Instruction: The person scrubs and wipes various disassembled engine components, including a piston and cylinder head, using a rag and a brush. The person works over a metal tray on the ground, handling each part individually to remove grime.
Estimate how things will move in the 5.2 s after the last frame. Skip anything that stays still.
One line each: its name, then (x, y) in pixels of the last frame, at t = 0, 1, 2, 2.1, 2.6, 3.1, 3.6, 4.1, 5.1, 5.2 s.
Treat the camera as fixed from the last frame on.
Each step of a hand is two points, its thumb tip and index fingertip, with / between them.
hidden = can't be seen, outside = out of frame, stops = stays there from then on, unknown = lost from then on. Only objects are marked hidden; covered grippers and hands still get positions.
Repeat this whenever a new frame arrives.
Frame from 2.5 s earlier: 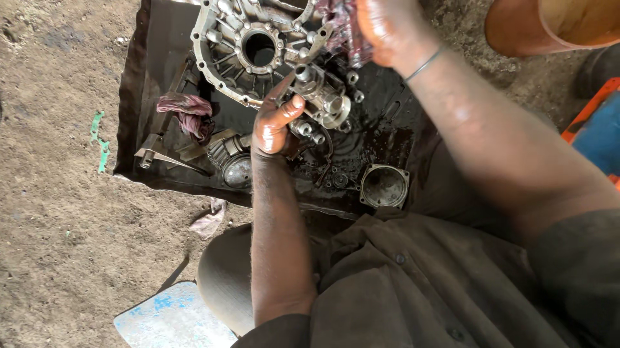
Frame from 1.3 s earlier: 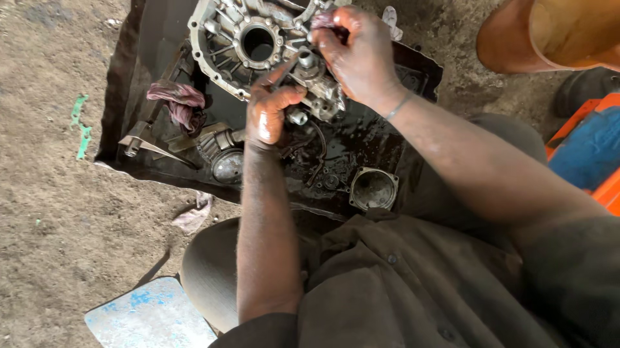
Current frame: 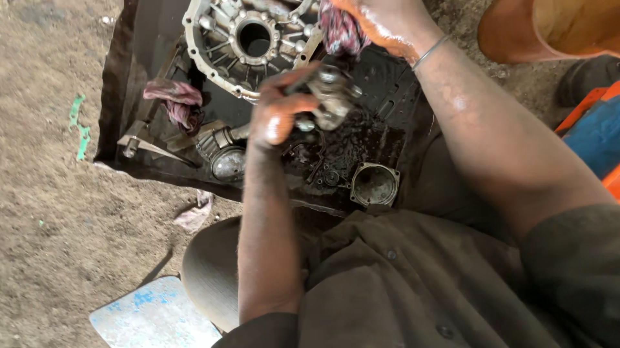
small metal housing with threaded fittings: (329, 97) (301, 93) (311, 99) (312, 100) (323, 96) (323, 85) (303, 88) (320, 87) (299, 100) (295, 102)
wet purple patterned rag: hidden (311, 40) (283, 66) (295, 46) (307, 36) (324, 21) (293, 48) (324, 16) hidden hidden
left hand: (310, 100)/(318, 75) (287, 108)/(284, 64) (335, 100)/(307, 67) (329, 107)/(307, 79) (320, 116)/(310, 96) (319, 113)/(307, 97) (312, 100)/(300, 91) (325, 110)/(315, 102) (276, 112)/(281, 81) (274, 109)/(277, 82)

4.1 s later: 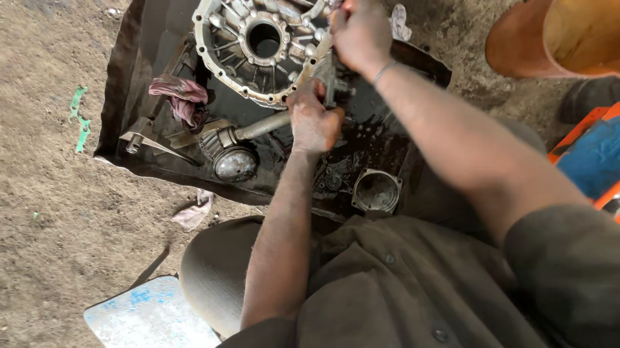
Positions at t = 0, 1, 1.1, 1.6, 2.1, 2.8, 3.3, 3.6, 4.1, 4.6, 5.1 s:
small metal housing with threaded fittings: (329, 81) (308, 94) (304, 95) (310, 93) (310, 86) (311, 86) (317, 83) (316, 91) (298, 85) (308, 90) (305, 87)
wet purple patterned rag: (336, 8) hidden hidden (327, 67) (334, 85) (341, 98) (346, 100) (343, 113) (333, 61) (330, 56) (363, 9)
left hand: (334, 105)/(324, 96) (285, 105)/(290, 74) (282, 102)/(286, 74) (286, 87)/(299, 77) (293, 79)/(298, 70) (307, 88)/(304, 65) (314, 86)/(310, 71) (310, 90)/(304, 71) (266, 82)/(277, 69) (279, 77)/(297, 72) (253, 72)/(274, 63)
right hand: (332, 11)/(339, 18) (353, 114)/(356, 109) (355, 114)/(356, 114) (319, 52)/(312, 44) (333, 87)/(322, 72) (331, 91)/(310, 68) (327, 90)/(318, 75) (331, 106)/(331, 100) (343, 53)/(326, 37) (324, 41)/(319, 38) outside

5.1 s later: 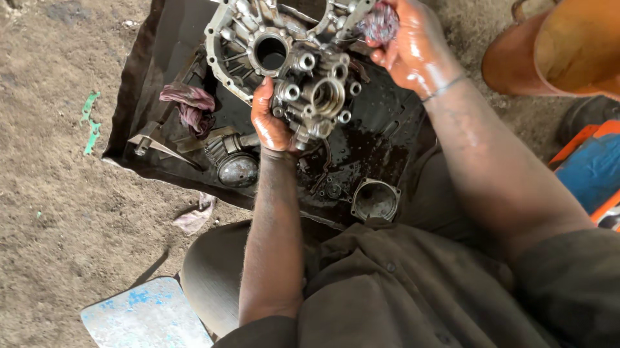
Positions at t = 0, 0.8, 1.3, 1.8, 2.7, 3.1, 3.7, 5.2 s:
small metal housing with threaded fittings: (316, 97) (305, 88) (302, 85) (306, 102) (289, 86) (281, 120) (317, 74) (325, 86)
wet purple patterned rag: (379, 24) (339, 117) (330, 127) (333, 107) (338, 67) (309, 132) (369, 92) (389, 25)
left hand: (265, 80)/(286, 71) (281, 78)/(298, 75) (277, 77)/(293, 71) (285, 81)/(297, 88) (254, 74)/(271, 67) (244, 104)/(257, 99) (249, 76)/(277, 62) (290, 73)/(320, 71)
right hand: outside/(372, 10) (348, 122)/(316, 92) (327, 132)/(304, 100) (325, 138)/(314, 109) (336, 101)/(308, 87) (305, 130)/(280, 112) (359, 49)/(338, 58) outside

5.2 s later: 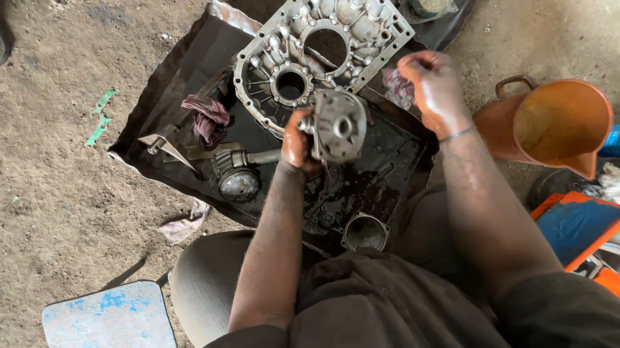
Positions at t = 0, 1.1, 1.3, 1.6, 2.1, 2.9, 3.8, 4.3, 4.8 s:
small metal housing with threaded fittings: (336, 127) (316, 126) (324, 118) (325, 116) (320, 116) (332, 124) (356, 132) (325, 130) (342, 140)
wet purple patterned rag: (399, 87) (340, 133) (348, 122) (351, 133) (355, 104) (339, 107) (352, 95) (327, 109) (344, 106)
left hand: (307, 110)/(333, 113) (298, 109)/(319, 111) (308, 107)/(317, 95) (317, 118)/(311, 91) (311, 111)/(302, 104) (335, 125)/(327, 115) (349, 138)/(339, 116) (321, 130)/(310, 113) (330, 147)/(325, 120)
right hand: (402, 64)/(398, 63) (331, 139)/(329, 133) (335, 121)/(338, 116) (343, 116)/(340, 110) (353, 105)/(348, 93) (344, 101)/(340, 100) (349, 77)/(352, 84) (331, 91)/(337, 98) (343, 111)/(351, 116)

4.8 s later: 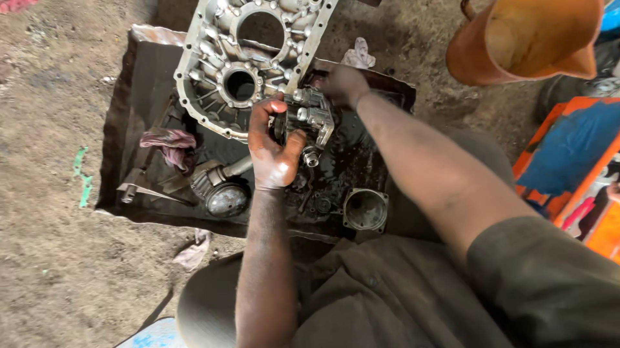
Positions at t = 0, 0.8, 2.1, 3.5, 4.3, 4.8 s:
small metal housing with threaded fittings: (305, 121) (280, 131) (302, 127) (287, 128) (304, 135) (279, 121)
wet purple patterned rag: (319, 81) hidden (298, 98) (289, 96) (303, 88) (292, 92)
left hand: (295, 132)/(281, 106) (257, 135)/(252, 115) (310, 130)/(289, 112) (268, 131)/(233, 98) (293, 130)/(289, 110) (240, 113)/(243, 104)
right hand: (319, 87)/(330, 90) (341, 138)/(340, 121) (287, 66)/(293, 64) (278, 83)/(276, 81) (293, 65)/(296, 67) (279, 102)/(281, 88)

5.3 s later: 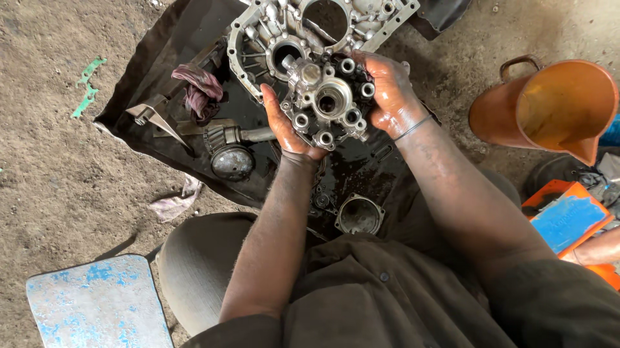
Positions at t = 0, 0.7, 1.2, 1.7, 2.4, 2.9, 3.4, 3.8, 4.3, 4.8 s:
small metal housing with threaded fittings: (327, 100) (310, 100) (331, 122) (286, 112) (272, 110) (298, 106) (307, 109) (308, 104) (295, 103) (292, 103)
wet purple patterned rag: (360, 77) (361, 76) (339, 80) (321, 129) (310, 121) (324, 93) (331, 87) (332, 83) (318, 108) (322, 98)
left hand: (260, 84)/(315, 62) (258, 75)/(297, 62) (305, 87)/(323, 82) (253, 95)/(275, 85) (241, 95)/(256, 89) (275, 96)/(281, 100) (290, 93)/(267, 108) (306, 96)/(273, 98) (267, 90)/(287, 85) (263, 89)/(281, 86)
right hand: (354, 55)/(340, 59) (369, 43)/(367, 50) (321, 74)/(329, 66) (311, 124)/(310, 116) (318, 119)/(315, 120) (312, 82)/(318, 89) (320, 75)/(323, 88) (327, 65)/(327, 75) (321, 99)/(323, 99) (319, 99)/(313, 93)

